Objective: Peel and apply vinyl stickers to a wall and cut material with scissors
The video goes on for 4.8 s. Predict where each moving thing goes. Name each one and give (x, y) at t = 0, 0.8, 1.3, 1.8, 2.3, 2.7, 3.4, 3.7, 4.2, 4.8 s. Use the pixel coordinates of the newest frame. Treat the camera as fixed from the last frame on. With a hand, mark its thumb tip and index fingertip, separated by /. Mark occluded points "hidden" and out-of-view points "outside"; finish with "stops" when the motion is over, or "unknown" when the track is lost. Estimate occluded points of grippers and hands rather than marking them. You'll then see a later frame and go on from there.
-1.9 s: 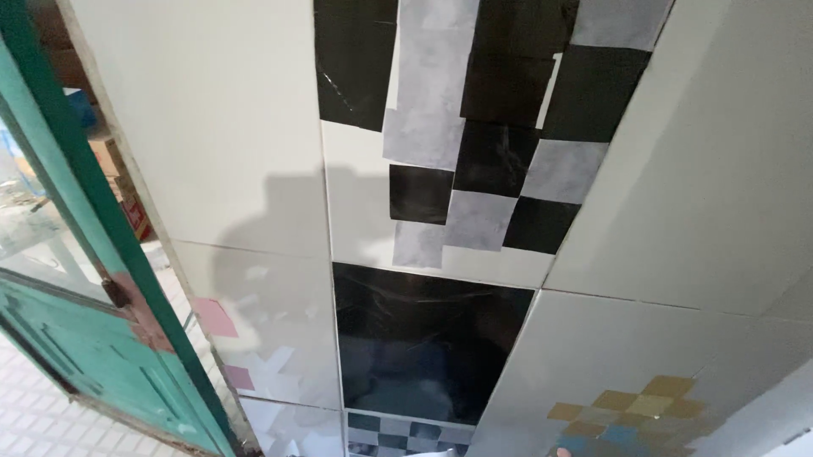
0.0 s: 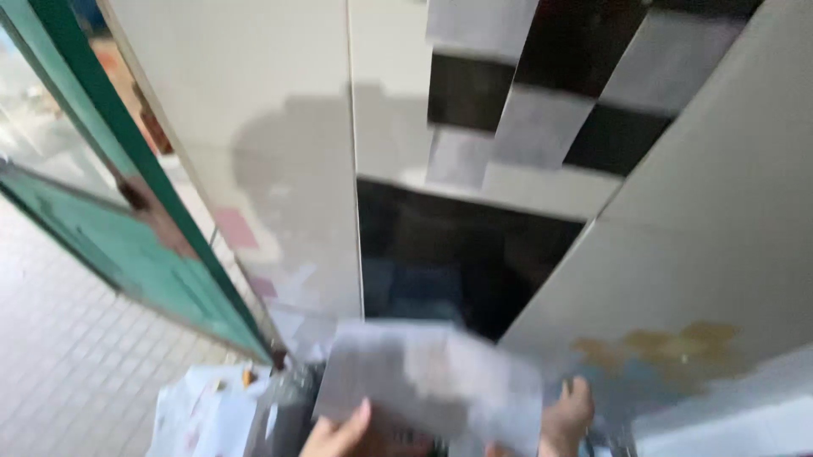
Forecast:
large grey marbled vinyl sheet: (429, 385) (470, 359) (480, 425) (508, 451) (477, 451) outside outside (490, 450) (490, 452) outside
left hand: (370, 393)/(389, 360) (295, 354)/(352, 311) (452, 389)/(414, 280) (505, 416)/(476, 404) (505, 405)/(490, 405) (520, 410)/(509, 411) (523, 398)/(514, 396) (514, 386)/(503, 387) (519, 389)/(495, 387) (518, 402)/(473, 396)
right hand: (498, 442)/(558, 393) (561, 426)/(584, 381) (552, 420)/(526, 369) (575, 437)/(553, 361) (585, 427)/(583, 430) outside outside outside outside outside

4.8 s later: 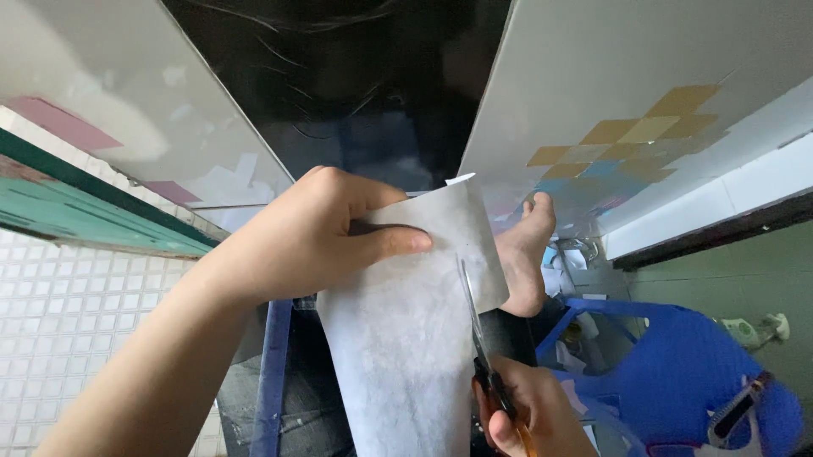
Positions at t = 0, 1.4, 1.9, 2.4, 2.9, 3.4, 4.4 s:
large grey marbled vinyl sheet: (400, 330) (391, 332) (391, 342) (385, 341) (387, 347) (393, 356) (381, 310)
orange-handled scissors: (485, 368) (481, 360) (482, 349) (477, 343) (477, 330) (468, 336) (446, 340)
left hand: (430, 245)/(368, 254) (421, 251)/(341, 247) (424, 261)/(347, 255) (421, 257)/(341, 260) (425, 268)/(349, 266) (413, 253)/(335, 259) (418, 238)/(381, 263)
right hand: (492, 411)/(498, 415) (481, 410)/(496, 411) (487, 398)/(501, 401) (475, 386)/(502, 394) (481, 375)/(497, 380) (466, 379)/(496, 387) (430, 391)/(478, 386)

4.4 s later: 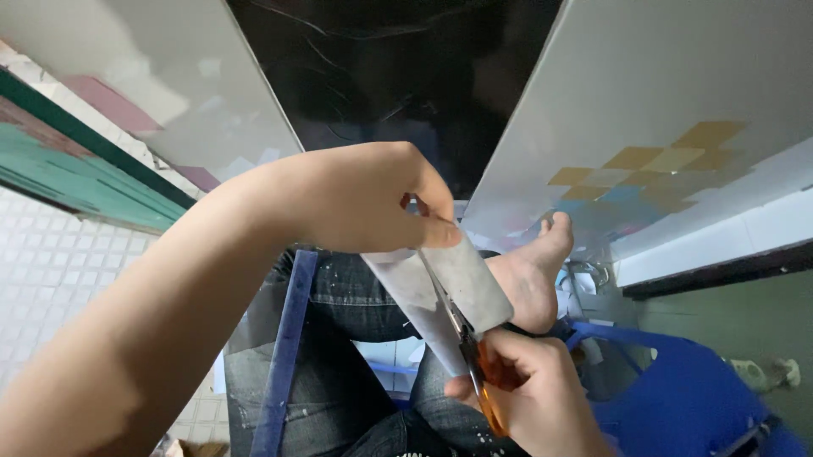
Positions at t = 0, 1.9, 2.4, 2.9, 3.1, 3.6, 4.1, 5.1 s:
large grey marbled vinyl sheet: (413, 302) (320, 291) (320, 291) (320, 291) (320, 291) (425, 321) (286, 233) (752, 332)
small grey vinyl piece: (469, 282) (465, 307) (461, 291) (457, 278) (554, 286) (731, 448) (724, 385) (724, 385)
orange-handled scissors: (465, 340) hidden hidden hidden hidden (683, 400) stops
left hand: (457, 236)/(421, 256) (453, 296)/(447, 300) unknown
right hand: (445, 388)/(494, 388) (572, 217)/(550, 224) unknown

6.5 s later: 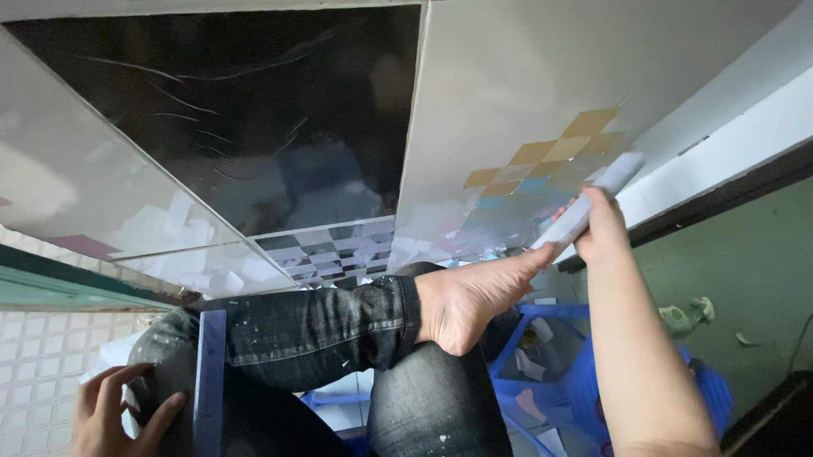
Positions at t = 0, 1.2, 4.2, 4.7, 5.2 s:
large grey marbled vinyl sheet: (587, 207) (541, 212) stops
orange-handled scissors: (607, 385) (607, 385) hidden hidden outside
black vinyl strip: (165, 394) hidden (302, 359) (293, 387) (297, 394)
left hand: (179, 402)/(144, 368) (520, 213)/(549, 255) (268, 370)/(279, 302) (275, 385)/(285, 315) (284, 389)/(296, 320)
right hand: (584, 188)/(584, 192) (635, 386)/(652, 387) unknown

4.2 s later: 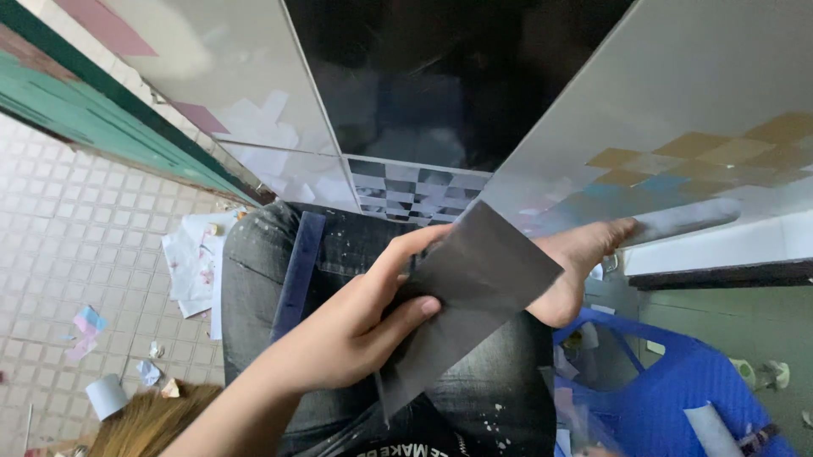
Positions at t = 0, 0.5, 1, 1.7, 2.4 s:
black vinyl strip: (467, 298) (443, 323) (444, 331) (446, 333) (451, 338)
left hand: (431, 298)/(452, 230) (426, 314)/(447, 246) (433, 322)/(454, 255) (443, 359)/(460, 263) (448, 372)/(467, 266)

